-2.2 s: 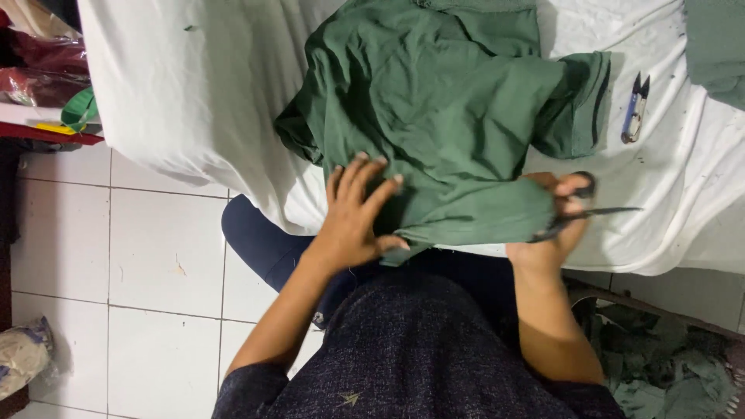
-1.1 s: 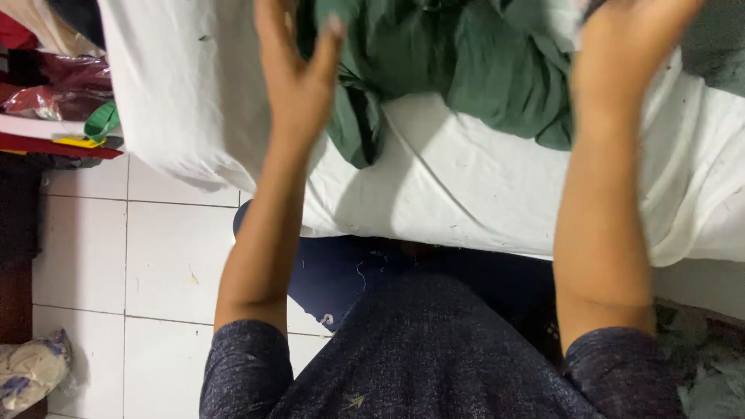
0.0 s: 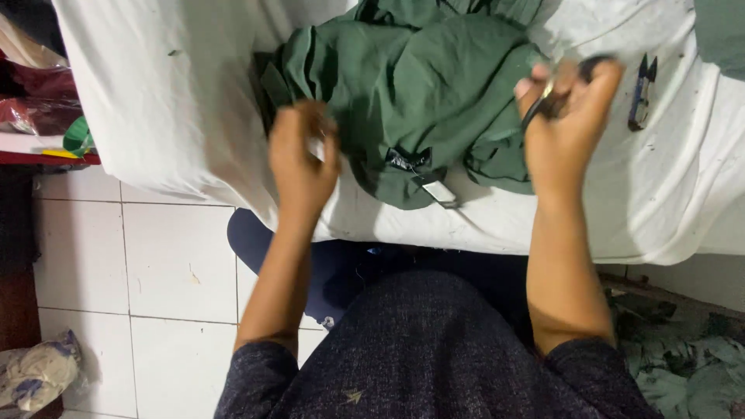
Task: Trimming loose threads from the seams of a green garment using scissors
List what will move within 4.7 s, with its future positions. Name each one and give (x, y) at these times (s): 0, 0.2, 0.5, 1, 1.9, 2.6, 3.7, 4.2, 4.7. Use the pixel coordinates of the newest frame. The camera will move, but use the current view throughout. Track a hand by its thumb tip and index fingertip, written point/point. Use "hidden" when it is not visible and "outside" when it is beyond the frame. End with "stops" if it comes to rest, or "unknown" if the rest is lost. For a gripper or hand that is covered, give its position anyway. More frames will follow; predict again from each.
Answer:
green shirt with hang tag: (413, 99) (411, 97) (414, 94) (418, 92) (414, 88) (415, 112) (407, 118) (403, 113) (403, 110)
black-handled scissors: (556, 87) (532, 116) (532, 142) (553, 153) (590, 128) (532, 180) (515, 144) (481, 163) (475, 155)
left hand: (326, 125)/(321, 127) (386, 164)/(352, 126) (372, 154)/(368, 153) (334, 155)/(331, 154) (318, 133)/(310, 119) (376, 173)/(387, 174) (415, 187)/(410, 158) (426, 160)/(414, 142) (416, 155)/(414, 144)
right hand: (525, 86)/(575, 73) (492, 126)/(542, 100) (496, 147)/(551, 110) (514, 162)/(568, 128) (576, 146)/(615, 112) (491, 191)/(513, 163) (463, 162)/(479, 114) (450, 185)/(492, 118) (463, 171)/(490, 152)

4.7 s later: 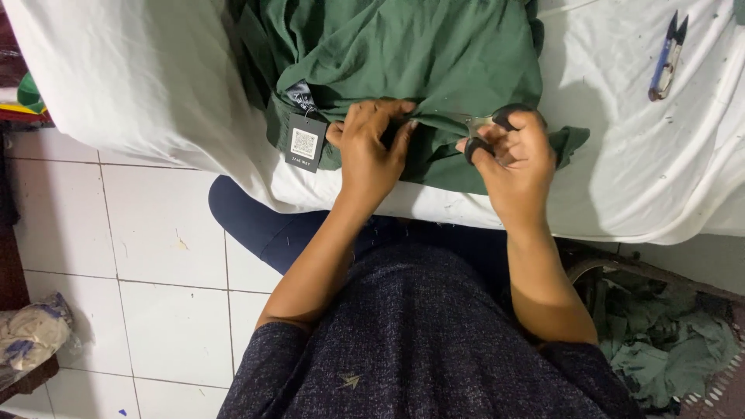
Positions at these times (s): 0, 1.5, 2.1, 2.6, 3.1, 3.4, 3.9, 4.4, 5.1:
green shirt with hang tag: (402, 70) (407, 64) (409, 64) (403, 71) (406, 70) (412, 71) (412, 68) (401, 67) (397, 94)
black-handled scissors: (480, 125) (425, 135) (518, 176) (491, 110) (547, 75) (577, 176) (599, 144) (518, 167) (490, 223)
left hand: (414, 122)/(413, 109) (406, 107)/(408, 113) (422, 138)/(407, 117) (413, 168)/(407, 169) (427, 186)/(413, 152) (382, 113)/(376, 106) (444, 179)/(420, 136) (377, 169)/(363, 149) (384, 186)/(374, 177)
right hand: (465, 143)/(496, 122) (429, 130)/(439, 127) (475, 169)/(500, 166) (472, 112)/(503, 91) (518, 78)/(567, 65) (543, 170)/(584, 162) (538, 141)/(585, 130) (474, 171)/(522, 150) (458, 216)/(496, 204)

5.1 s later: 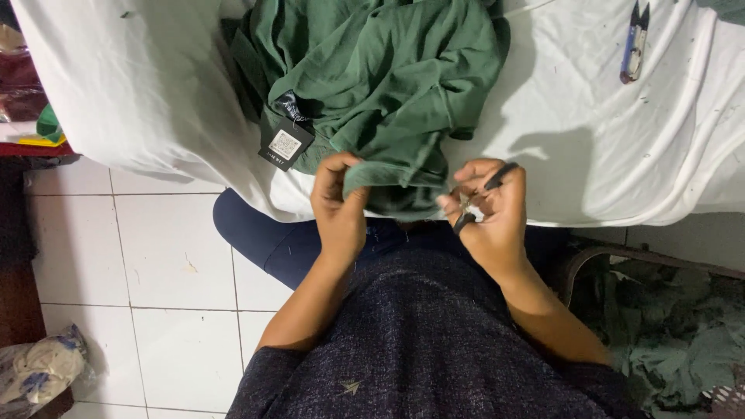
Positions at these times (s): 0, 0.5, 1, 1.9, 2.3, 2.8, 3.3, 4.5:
green shirt with hang tag: (372, 87) (391, 107) (381, 96) (386, 92) (390, 98) (393, 96) stops
black-handled scissors: (471, 200) (568, 225) (514, 203) (475, 113) (444, 170) (391, 164) (481, 177) (391, 145)
left hand: (368, 176)/(358, 167) (408, 227)/(410, 188) (462, 245)/(481, 219) (387, 171)/(403, 155) (338, 106)/(344, 94) (343, 107)/(348, 99) (341, 108)/(346, 99) (340, 125)/(346, 113)
right hand: (441, 197)/(474, 180) (540, 205)/(577, 213) (475, 201)/(516, 189) (453, 107)/(479, 101) (452, 171)/(448, 152) (399, 152)/(401, 149) (445, 162)/(469, 156) (403, 144)/(410, 139)

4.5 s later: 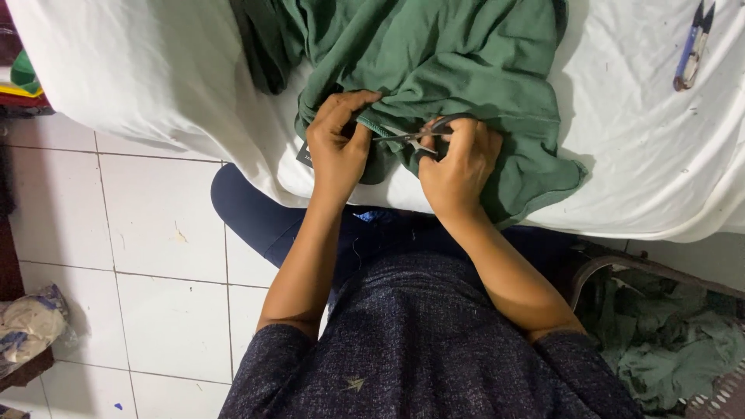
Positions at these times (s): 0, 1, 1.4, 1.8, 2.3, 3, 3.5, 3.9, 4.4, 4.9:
green shirt with hang tag: (431, 76) (433, 68) (438, 67) (445, 84) (432, 71) (435, 85) (432, 82) (439, 74) (446, 75) (446, 67)
black-handled scissors: (419, 136) (569, 158) (606, 147) (639, 141) (438, 176) (578, 88) (565, 70) (576, 72) (590, 87) (546, 46)
left hand: (366, 109)/(375, 96) (341, 123)/(360, 71) (330, 116)/(349, 101) (327, 132)/(338, 122) (390, 129)/(392, 120) (344, 86)/(336, 79) (315, 84)/(309, 90) (306, 72)/(285, 48) (285, 114)/(296, 129) (440, 20)/(438, 0)
right hand: (431, 136)/(442, 133) (526, 144)/(566, 137) (554, 139)/(599, 122) (586, 122)/(663, 91) (414, 153)/(460, 119) (529, 87)/(576, 82) (528, 59)/(563, 63) (538, 61)/(569, 70) (539, 81)/(570, 85) (522, 39)/(559, 13)

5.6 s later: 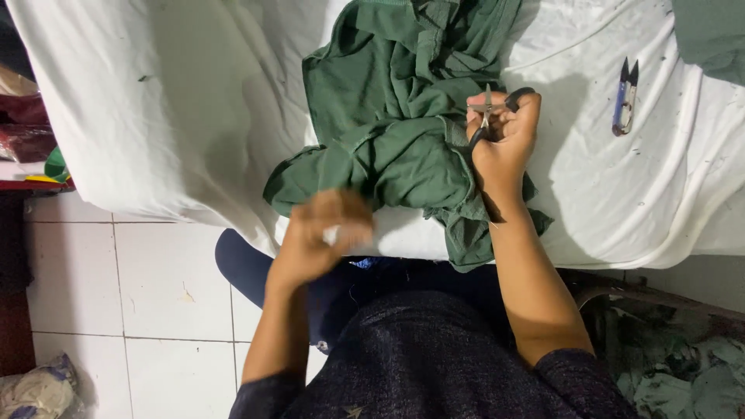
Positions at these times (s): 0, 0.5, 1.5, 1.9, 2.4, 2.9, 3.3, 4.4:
green shirt with hang tag: (407, 134) (407, 129) (429, 115) (418, 118) (411, 119) (419, 56) (390, 93) (391, 120)
black-handled scissors: (489, 112) (477, 115) (533, 51) (544, 236) (482, 166) (658, 83) (526, 156) (390, 83)
left hand: (378, 228)/(373, 226) (373, 193)/(375, 174) (422, 77)/(406, 25) (415, 87)/(418, 81) (409, 159)/(410, 133) outside (273, 47)/(250, 25) (306, 113)/(319, 105)
right hand: (476, 112)/(497, 101) (466, 124)/(496, 110) (491, 47)/(530, 35) (498, 250)/(528, 232) (477, 167)/(495, 157) (571, 80)/(633, 77) (490, 168)/(512, 143) (382, 103)/(406, 78)

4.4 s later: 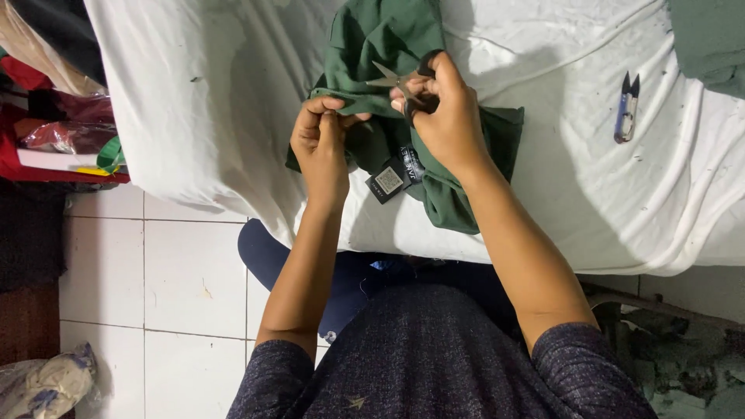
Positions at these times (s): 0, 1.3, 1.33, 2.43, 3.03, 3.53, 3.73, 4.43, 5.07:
green shirt with hang tag: (402, 116) (394, 120) (395, 119) (390, 115) (416, 132) (420, 121) (429, 122) (445, 124) (403, 127)
black-handled scissors: (402, 84) (514, 94) (514, 91) (505, 150) (506, 169) (463, 166) (520, 94) (532, 81) (519, 116)
left hand: (328, 109)/(339, 102) (299, 157)/(292, 143) (298, 157)/(292, 143) (423, 220)/(434, 212) (379, 98)/(375, 46) (401, 51)/(418, 43) unknown
right hand: (394, 102)/(416, 79) (495, 105)/(526, 93) (497, 106)/(526, 92) (460, 165)/(489, 147) (486, 183)/(505, 161) (464, 189)/(486, 147) (514, 111)/(540, 82) (493, 91)/(527, 65) (493, 139)/(527, 97)

